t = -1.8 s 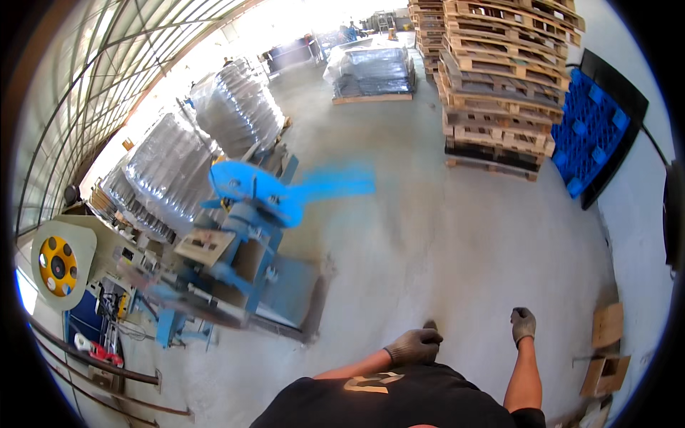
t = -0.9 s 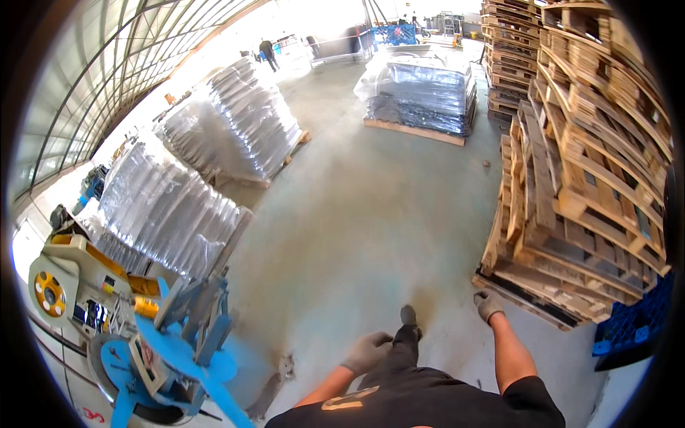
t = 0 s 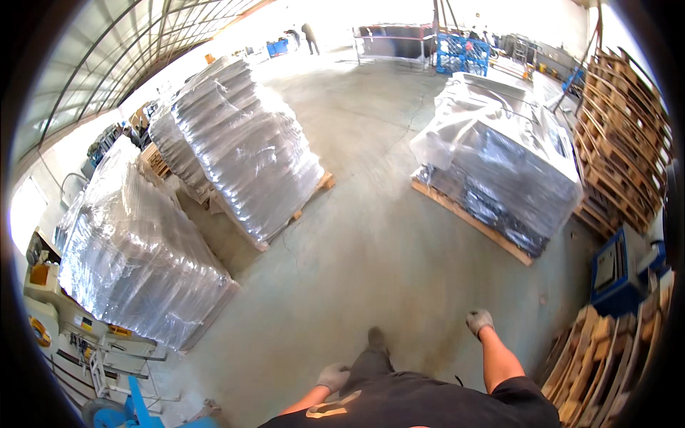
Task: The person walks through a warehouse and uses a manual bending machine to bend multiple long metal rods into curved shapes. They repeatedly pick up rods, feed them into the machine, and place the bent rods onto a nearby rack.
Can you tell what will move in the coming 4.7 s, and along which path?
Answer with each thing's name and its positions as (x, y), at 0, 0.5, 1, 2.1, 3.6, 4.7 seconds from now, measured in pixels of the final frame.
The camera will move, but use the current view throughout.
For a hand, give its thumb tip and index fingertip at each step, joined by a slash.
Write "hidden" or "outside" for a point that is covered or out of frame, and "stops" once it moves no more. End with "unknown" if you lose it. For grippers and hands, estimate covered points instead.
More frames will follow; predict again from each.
left hand: (350, 374)/(349, 370) (327, 230)/(327, 233) (333, 162)/(334, 166) (310, 101)/(310, 104) (287, 67)/(287, 68) (276, 64)/(276, 65)
right hand: (468, 321)/(470, 319) (435, 260)/(441, 264) (392, 138)/(397, 142) (343, 73)/(345, 75) (324, 71)/(325, 73) (305, 65)/(306, 65)

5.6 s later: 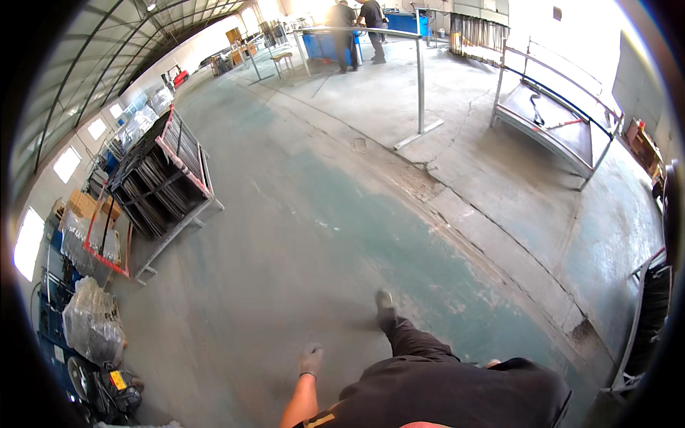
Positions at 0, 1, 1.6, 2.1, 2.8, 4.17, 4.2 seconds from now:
left hand: (318, 351)/(319, 349) (242, 178)/(245, 183) (240, 158)/(240, 162) (224, 124)/(225, 126) (223, 106)/(225, 108) (242, 72)/(243, 73) (244, 72)/(244, 73)
right hand: (478, 370)/(479, 368) (360, 196)/(363, 198) (264, 97)/(267, 99) (283, 121)/(285, 123) (254, 85)/(256, 87) (259, 81)/(261, 83) (261, 81)/(263, 83)

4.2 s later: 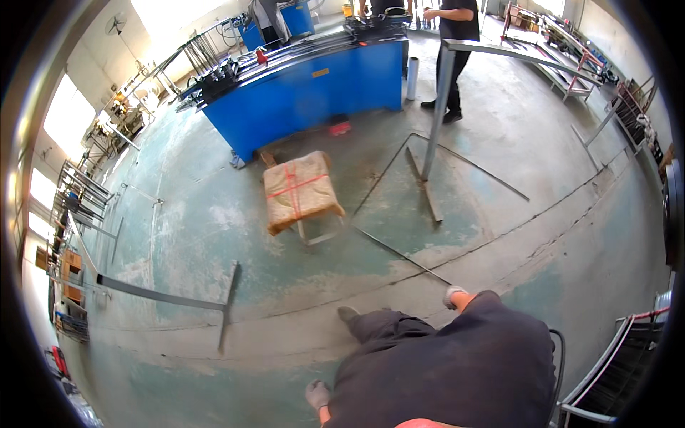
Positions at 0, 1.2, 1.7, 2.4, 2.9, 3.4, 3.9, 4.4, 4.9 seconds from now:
left hand: (320, 383)/(317, 379) (174, 237)/(177, 238) (159, 202)/(162, 204) (136, 183)/(139, 184) (120, 176)/(122, 177) (119, 179)/(120, 181) (110, 178)/(111, 179) (104, 174)/(105, 174) (103, 165)/(104, 166)
right hand: (445, 306)/(445, 303) (244, 203)/(248, 205) (186, 155)/(189, 157) (174, 146)/(178, 147) (143, 143)/(146, 144) (146, 148)/(148, 148) (115, 144)/(117, 145) (126, 155)/(127, 155) (108, 143)/(110, 144)

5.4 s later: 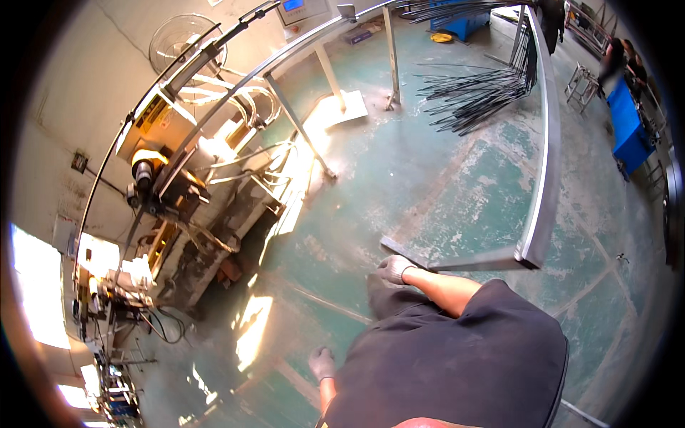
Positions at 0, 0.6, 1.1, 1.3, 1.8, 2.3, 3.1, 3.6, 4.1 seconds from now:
bundle of long black metal rods: (187, 144) (187, 144) (187, 144) (274, 67) (300, 70) (305, 72) (305, 72) (303, 76) (269, 99)
left hand: (326, 348)/(326, 345) (285, 179)/(288, 178) (272, 59)/(273, 57) (283, 47)/(284, 47) (314, 42)/(314, 46) (317, 41)/(317, 43) (323, 37)/(322, 40) (310, 32)/(311, 36) (258, 78)/(261, 80)
right hand: (378, 271)/(379, 268) (311, 158)/(312, 165) (309, 78)/(309, 83) (313, 50)/(315, 57) (326, 29)/(327, 35) (329, 29)/(330, 34) (333, 27)/(336, 33) (333, 30)/(337, 37) (279, 53)/(279, 54)

